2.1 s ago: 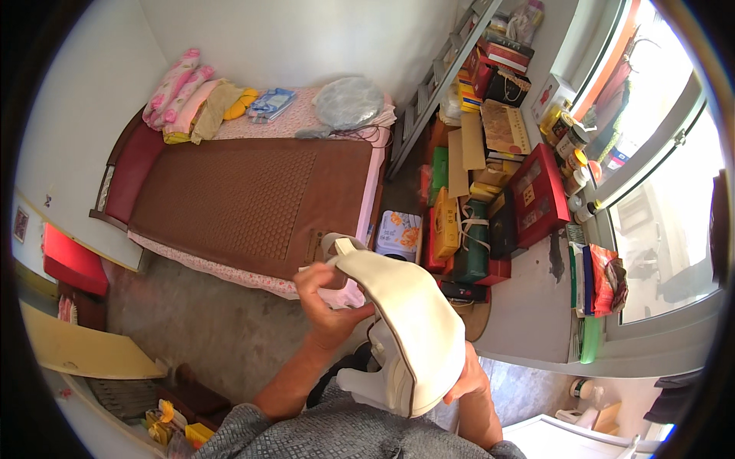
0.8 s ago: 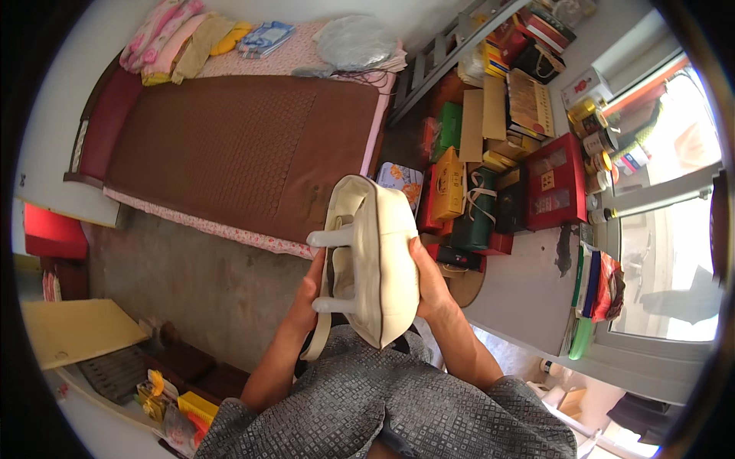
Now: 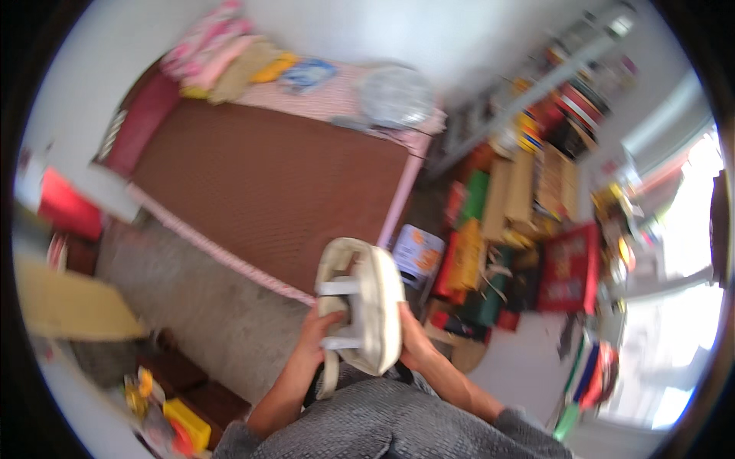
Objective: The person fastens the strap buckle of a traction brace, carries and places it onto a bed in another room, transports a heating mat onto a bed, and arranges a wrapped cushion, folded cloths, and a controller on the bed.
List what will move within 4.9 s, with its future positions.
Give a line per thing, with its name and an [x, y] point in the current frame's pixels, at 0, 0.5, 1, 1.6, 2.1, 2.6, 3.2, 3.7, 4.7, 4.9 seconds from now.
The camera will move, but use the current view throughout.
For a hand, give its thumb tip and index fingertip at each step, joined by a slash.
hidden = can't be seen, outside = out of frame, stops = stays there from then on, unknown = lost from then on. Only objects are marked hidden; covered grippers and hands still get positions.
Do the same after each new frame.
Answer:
cream traction brace: [361, 306] [354, 309] [282, 311] [204, 339] [148, 307] [111, 278] [80, 244] [70, 234] [53, 235] [50, 241]
left hand: [341, 316]/[338, 297] [339, 327]/[329, 309] [273, 333]/[263, 317] [206, 362]/[202, 347] [145, 326]/[146, 318] [110, 292]/[115, 288] [77, 254]/[82, 253] [70, 243]/[73, 243] [54, 240]/[55, 242] [51, 246]/[52, 248]
right hand: [399, 301]/[376, 305] [391, 289]/[363, 301] [309, 286]/[284, 300] [206, 303]/[206, 325] [153, 276]/[153, 298] [112, 253]/[115, 274] [84, 224]/[83, 240] [69, 216]/[73, 222] [52, 222]/[55, 224] [50, 227]/[53, 230]

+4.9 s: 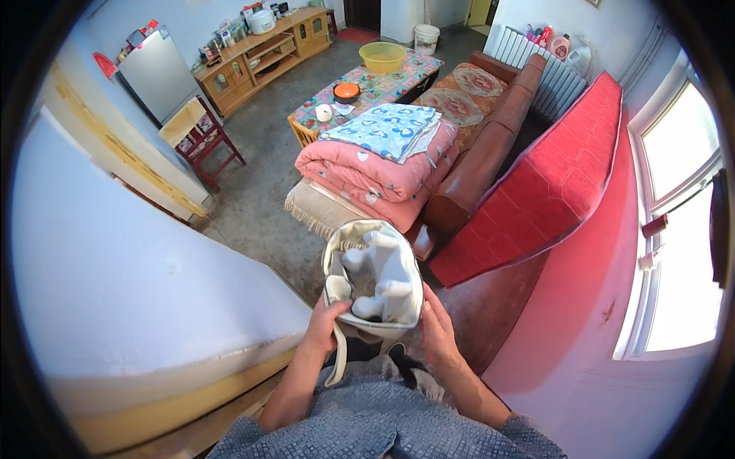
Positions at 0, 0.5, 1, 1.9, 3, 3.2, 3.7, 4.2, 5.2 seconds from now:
cream traction brace: [373, 279] [319, 223] [261, 223] [198, 214] [166, 243] [155, 253] [130, 262] [114, 272] [97, 284]
left hand: [349, 304]/[349, 288] [297, 221]/[291, 207] [249, 197]/[246, 191] [177, 192]/[170, 193] [152, 237]/[149, 243] [142, 246]/[139, 254] [121, 259]/[120, 266] [105, 272]/[104, 275] [81, 281]/[81, 282]
right hand: [422, 305]/[419, 287] [388, 205]/[384, 206] [350, 191]/[362, 161] [317, 177]/[325, 171] [242, 156]/[247, 159] [230, 163]/[236, 166] [187, 184]/[191, 187] [161, 205]/[165, 207] [145, 224]/[150, 226]

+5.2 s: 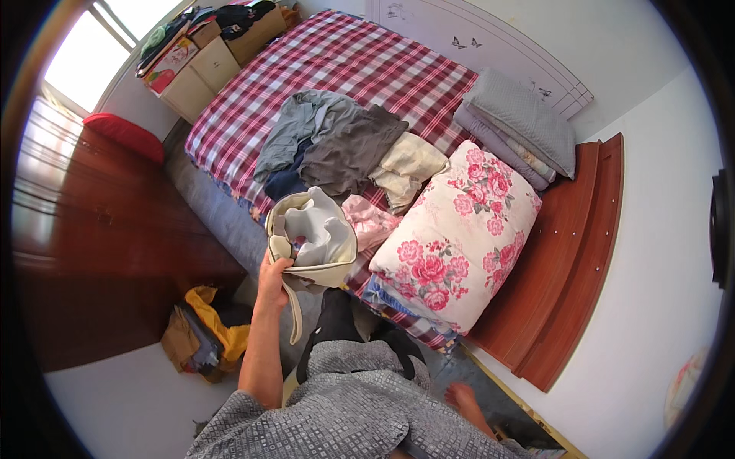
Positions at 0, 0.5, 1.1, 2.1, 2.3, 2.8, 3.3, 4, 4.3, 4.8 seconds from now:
cream traction brace: [312, 236] [326, 194] [350, 152] [441, 84] [458, 63] stops
left hand: [291, 262]/[288, 245] [299, 198]/[301, 183] [333, 145]/[335, 135] [410, 130]/[401, 135] [362, 241]/[357, 242] [344, 234]/[341, 236] [370, 314]/[362, 311] [439, 371]/[433, 365] [444, 405]/[439, 400] [368, 397]/[365, 393]
right hand: [452, 384]/[449, 384] [413, 349]/[413, 348] [382, 380]/[380, 382] [347, 388]/[344, 387] [356, 389]/[353, 387] [364, 386]/[360, 383] [360, 424]/[359, 419] [383, 437]/[381, 433] [409, 458]/[405, 455] [419, 452]/[418, 449]

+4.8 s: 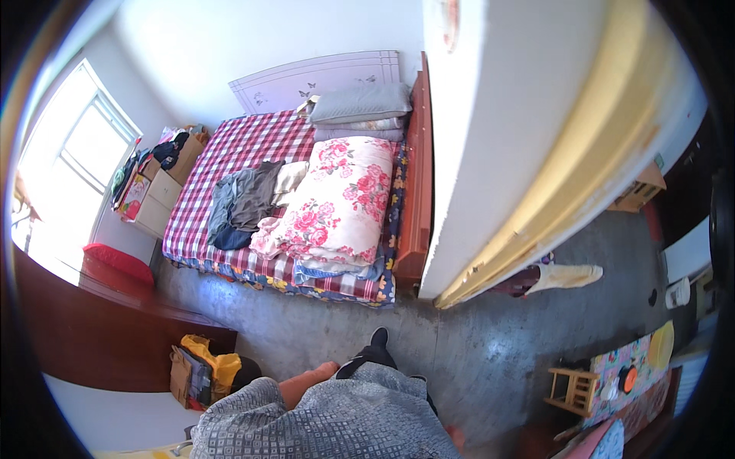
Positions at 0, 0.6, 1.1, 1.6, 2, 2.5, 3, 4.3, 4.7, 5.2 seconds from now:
left hand: [341, 373]/[340, 373] [336, 344]/[336, 348] [350, 369]/[346, 372] [351, 363]/[348, 367] [350, 361]/[347, 364] stops
right hand: [447, 429]/[446, 426] [455, 381]/[454, 382] [464, 376]/[464, 376] [462, 376]/[463, 376] [458, 377]/[459, 377] [457, 379]/[459, 379] stops

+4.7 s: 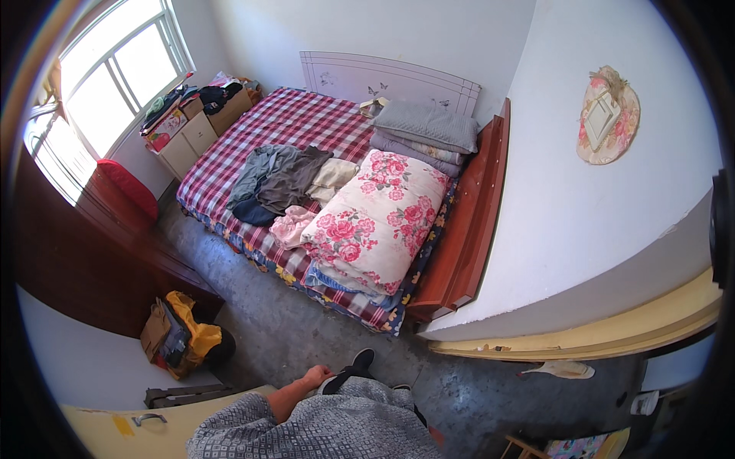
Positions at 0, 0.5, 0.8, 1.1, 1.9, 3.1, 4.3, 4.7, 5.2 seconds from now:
left hand: [336, 375]/[330, 376] [335, 374]/[330, 374] [335, 373]/[331, 373] [335, 373]/[331, 373] [321, 363]/[319, 362] [490, 397]/[486, 395] outside outside outside
right hand: [425, 423]/[426, 422] [423, 424]/[425, 423] [422, 424]/[424, 423] [423, 423]/[424, 422] [411, 424]/[405, 426] outside outside outside outside

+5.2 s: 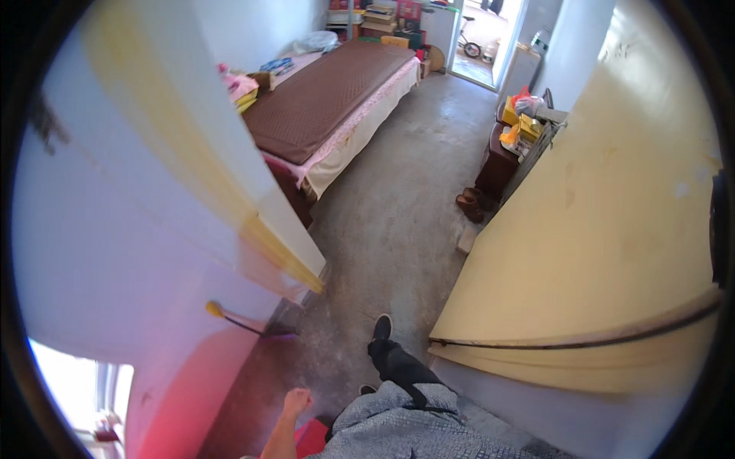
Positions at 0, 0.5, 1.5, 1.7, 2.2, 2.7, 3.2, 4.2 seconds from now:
brown honeycomb heating mat: [327, 92] [327, 92] [327, 92] [327, 92] [317, 97] [321, 117] [319, 118] [320, 130]
left hand: [311, 399]/[311, 405] [309, 328]/[307, 333] [333, 181]/[332, 188] [328, 174]/[330, 181] [303, 177]/[312, 193] [301, 177]/[310, 190] [302, 173]/[304, 185] [301, 182]/[310, 193]
right hand: [438, 385]/[436, 390] [412, 321]/[409, 327] [462, 205]/[466, 208] [456, 164]/[456, 167] [381, 111]/[388, 122] [370, 105]/[380, 122] [366, 97]/[370, 112] [365, 99]/[368, 115]

